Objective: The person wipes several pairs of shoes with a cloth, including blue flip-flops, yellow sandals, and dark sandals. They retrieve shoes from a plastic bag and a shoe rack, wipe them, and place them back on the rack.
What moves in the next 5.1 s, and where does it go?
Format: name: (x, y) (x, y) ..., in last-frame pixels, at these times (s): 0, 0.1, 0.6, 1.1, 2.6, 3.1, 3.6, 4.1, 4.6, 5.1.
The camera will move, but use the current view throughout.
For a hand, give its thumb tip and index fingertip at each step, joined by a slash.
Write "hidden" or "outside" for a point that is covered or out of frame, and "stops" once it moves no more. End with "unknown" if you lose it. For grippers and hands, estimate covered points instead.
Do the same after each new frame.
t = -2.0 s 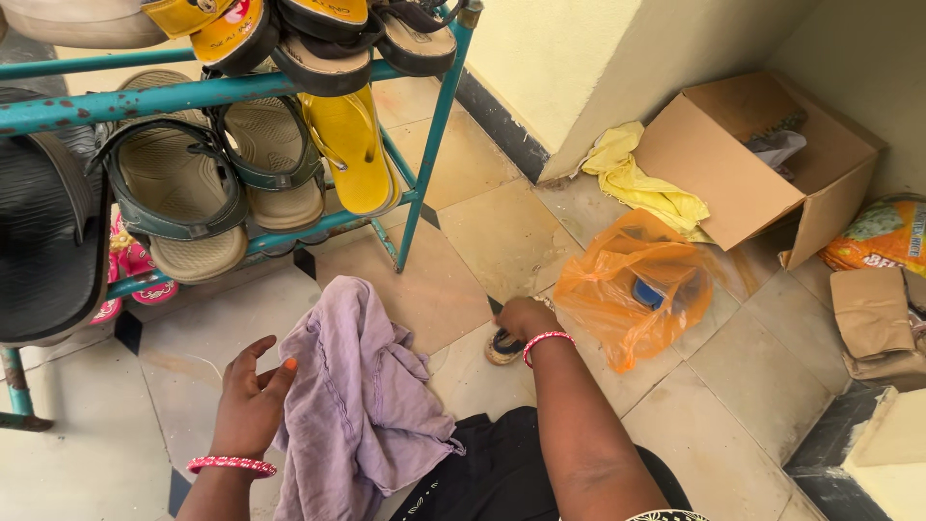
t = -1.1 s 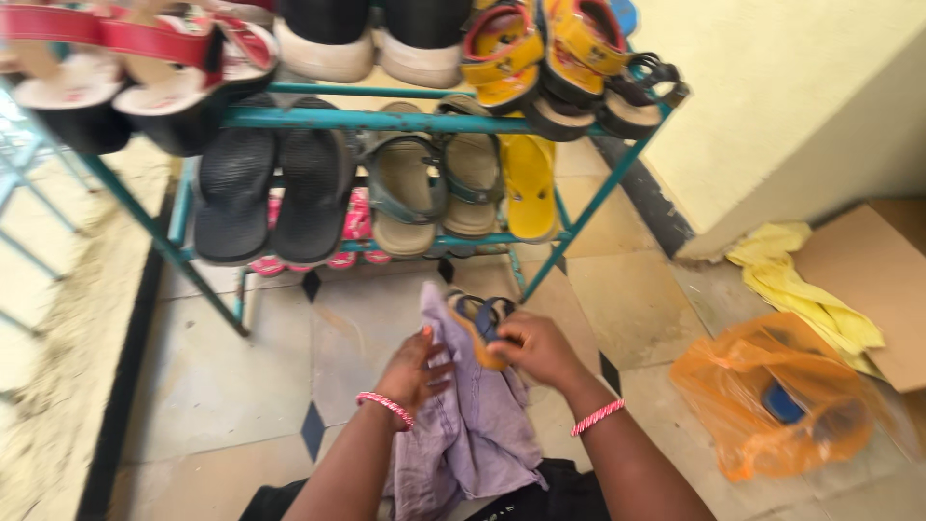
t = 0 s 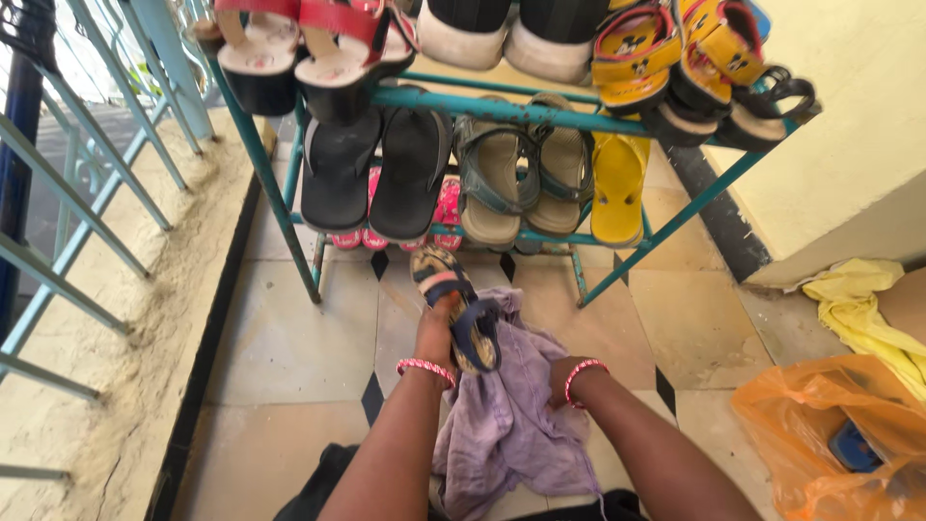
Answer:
navy strap sandal with tan sole: (456, 310) (462, 314) (510, 352) (506, 334) (494, 341) stops
lavender cloth: (506, 412) (507, 415) (505, 415) (496, 411) (516, 386) (504, 405) (501, 406) (511, 357) (515, 388) (505, 397)
left hand: (450, 291)/(457, 283) (461, 300)/(463, 291) (514, 353)/(511, 318) (501, 350)/(494, 315) (490, 339)/(480, 325) (500, 346)/(491, 327) (491, 354)/(484, 334) (491, 357)/(472, 330) (492, 344)/(481, 329) (496, 357)/(483, 316)
right hand: (548, 399)/(566, 391) (548, 367)/(558, 368) (556, 313)/(558, 301) (521, 352)/(519, 321) (558, 320)/(567, 319) (523, 337)/(524, 314) (526, 346)/(523, 322) (524, 333)/(524, 327) (544, 323)/(541, 305) (527, 335)/(523, 323)

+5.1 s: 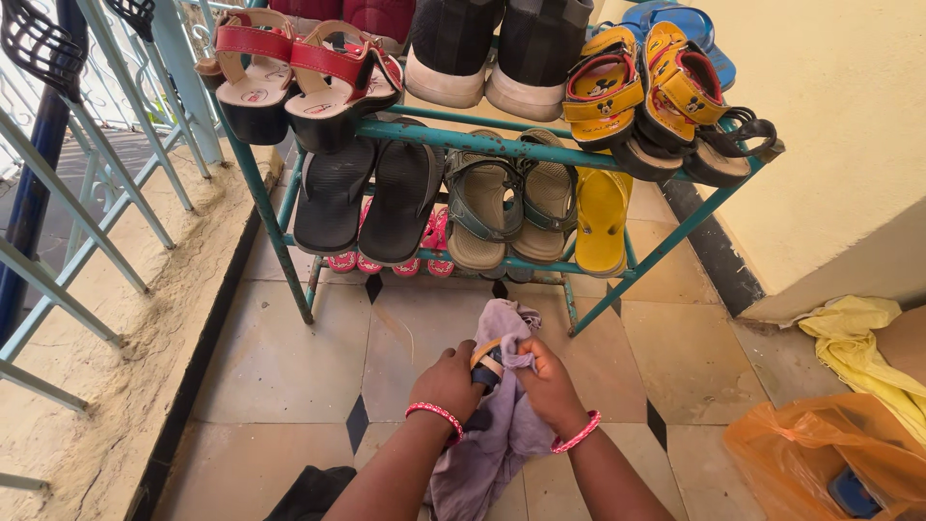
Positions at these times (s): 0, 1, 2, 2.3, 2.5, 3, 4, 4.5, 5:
navy strap sandal with tan sole: (485, 370) (488, 376) (488, 385) (496, 385) (494, 379) (494, 372) (493, 375) (501, 386) (464, 356)
lavender cloth: (495, 427) (494, 440) (504, 429) (520, 413) (513, 427) (486, 445) (490, 445) (486, 459) (492, 424)
left hand: (483, 385)/(471, 343) (480, 378)/(486, 341) (486, 387)/(485, 361) (498, 378)/(496, 360) (499, 374)/(490, 345) (482, 349)/(484, 330) (480, 339)/(491, 343) (492, 353)/(490, 351) (437, 326)/(466, 332)
right hand: (516, 364)/(512, 351) (520, 378)/(512, 352) (529, 374)/(513, 354) (566, 354)/(555, 346) (552, 348)/(543, 338) (522, 369)/(508, 342) (518, 358)/(517, 324) (537, 350)/(532, 331) (531, 364)/(527, 359)

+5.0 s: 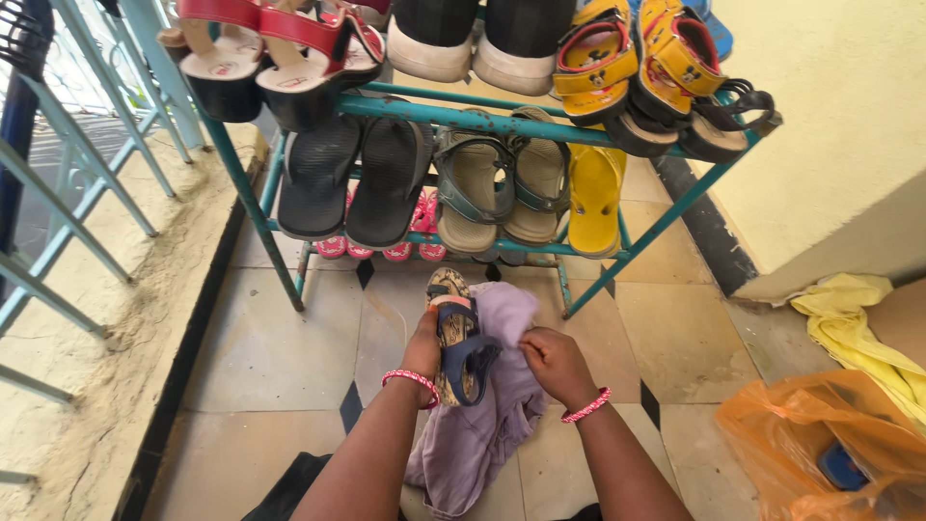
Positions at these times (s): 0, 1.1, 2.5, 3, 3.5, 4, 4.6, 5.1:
navy strap sandal with tan sole: (457, 339) (434, 307) (442, 321) (445, 326) (424, 316) (480, 370) (486, 360) (483, 358)
lavender cloth: (485, 405) (472, 403) (477, 405) (490, 391) (477, 402) (488, 434) (490, 429) (485, 423)
left hand: (430, 309)/(459, 315) (408, 290)/(427, 283) (410, 297)/(434, 291) (392, 304)/(442, 292) (425, 309)/(436, 297) (485, 362)/(496, 339) (483, 363)/(496, 314) (479, 367)/(489, 318)
right hand: (524, 346)/(520, 341) (464, 372)/(455, 354) (504, 348)/(488, 332) (537, 330)/(535, 313) (496, 373)/(495, 345) (509, 337)/(508, 322) (529, 329)/(531, 319) (520, 345)/(515, 328)

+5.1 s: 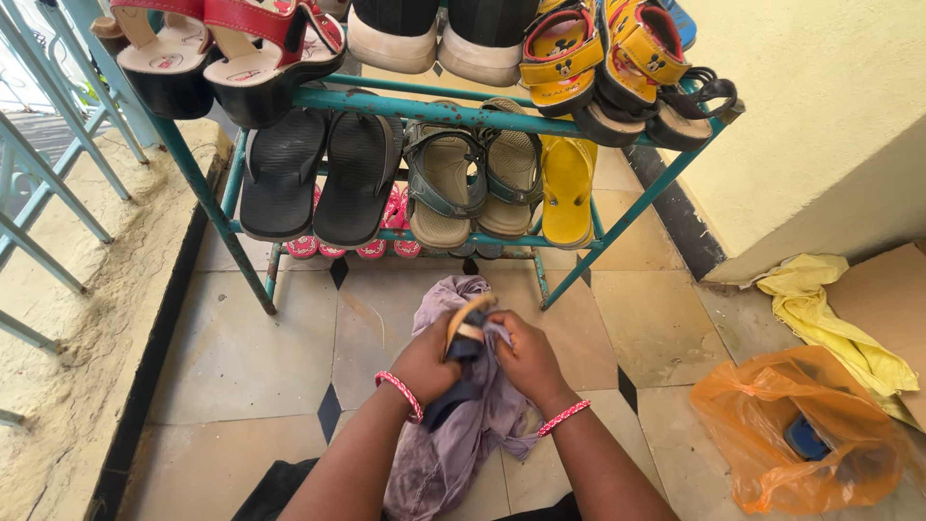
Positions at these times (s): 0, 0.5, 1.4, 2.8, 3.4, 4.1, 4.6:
navy strap sandal with tan sole: (462, 355) (461, 359) (458, 361) (429, 322) (410, 295) (428, 312) (406, 301)
lavender cloth: (466, 420) (461, 423) (478, 408) (497, 367) (453, 398) (461, 414) (455, 404)
left hand: (457, 364)/(466, 314) (466, 364)/(466, 329) (454, 362)/(454, 323) (417, 294)/(422, 286) (373, 285)/(420, 285) (403, 292)/(419, 275) (399, 295)/(402, 283)
right hand: (499, 339)/(493, 322) (497, 380)/(497, 375) (514, 336)/(506, 332) (589, 323)/(583, 307) (450, 416)/(430, 350) (517, 350)/(502, 335) (465, 391)/(438, 373)

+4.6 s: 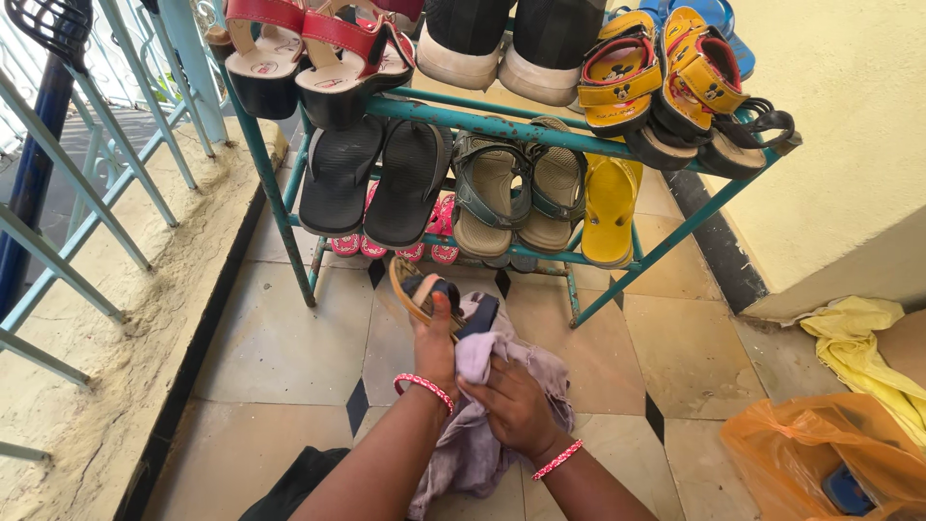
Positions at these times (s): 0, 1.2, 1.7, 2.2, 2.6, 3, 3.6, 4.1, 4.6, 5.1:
navy strap sandal with tan sole: (438, 304) (502, 378) (480, 341) (474, 322) (474, 314) (461, 307) (356, 192) (351, 195) (371, 202) (371, 202)
lavender cloth: (485, 405) (488, 421) (514, 411) stops
left hand: (433, 297)/(435, 287) (508, 359)/(507, 330) (467, 319)/(473, 303) (460, 325)/(467, 305) (468, 314)/(472, 299) (420, 318)/(414, 295) (403, 311)/(402, 301) (429, 313)/(424, 307) (451, 379)/(443, 344) (472, 385)/(468, 350)
right hand: (491, 396)/(466, 375) (523, 360)/(510, 337) (527, 379)/(518, 341) (504, 380)/(525, 310) (517, 378)/(523, 351) (514, 356)/(522, 349) (407, 227)/(407, 201) (410, 250)/(396, 213) (578, 313)/(573, 300) (790, 443)/(816, 457)

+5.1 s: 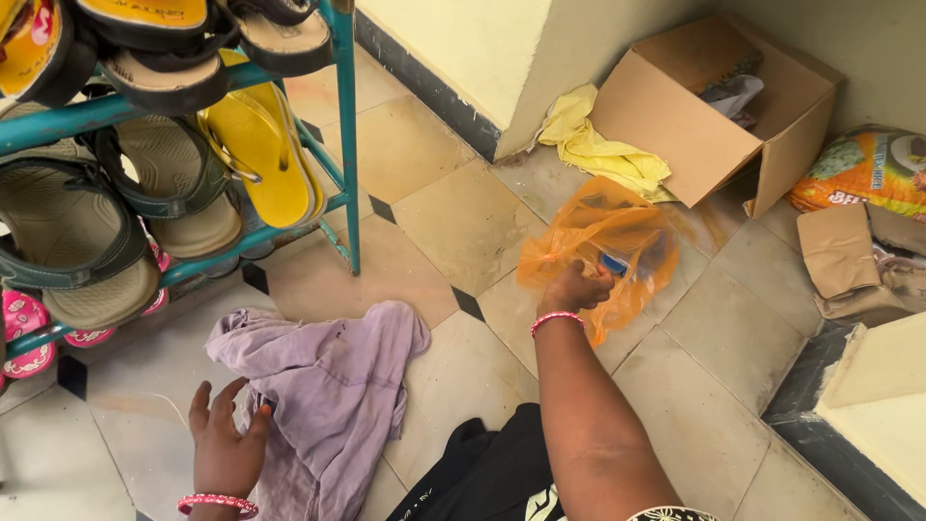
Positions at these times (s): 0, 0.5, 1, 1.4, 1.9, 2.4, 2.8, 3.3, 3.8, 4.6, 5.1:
orange plastic bag: (600, 258) (600, 258) (600, 258) (601, 252) (547, 268) (465, 330) (511, 311) (495, 302) (461, 323) (418, 366) (403, 398)
navy strap sandal with tan sole: hidden hidden hidden hidden hidden hidden hidden hidden hidden (407, 337) (368, 370)
blue flip-flop: (613, 263) (613, 263) (613, 263) (613, 263) (517, 294) (441, 317) (464, 305) (461, 303) (458, 323) (475, 354) (441, 383)
left hand: (265, 414)/(239, 382) (249, 404)/(218, 374) (279, 400)/(253, 372) (266, 417)/(239, 385) (407, 363)/(361, 307) (410, 234)/(397, 180) (435, 302)/(461, 224) (422, 315)/(439, 231) (328, 273)/(333, 266) (315, 314)/(306, 314) (339, 303)/(335, 298)
right hand: (568, 266)/(589, 265) (418, 401)/(420, 399) (395, 386)/(387, 382) (557, 262)/(566, 260) (450, 242)/(435, 223) (449, 276)/(441, 276) (488, 297)/(478, 282) (452, 315)/(452, 279) (454, 303)/(453, 273) (441, 331)/(434, 310) (397, 369)/(389, 360)

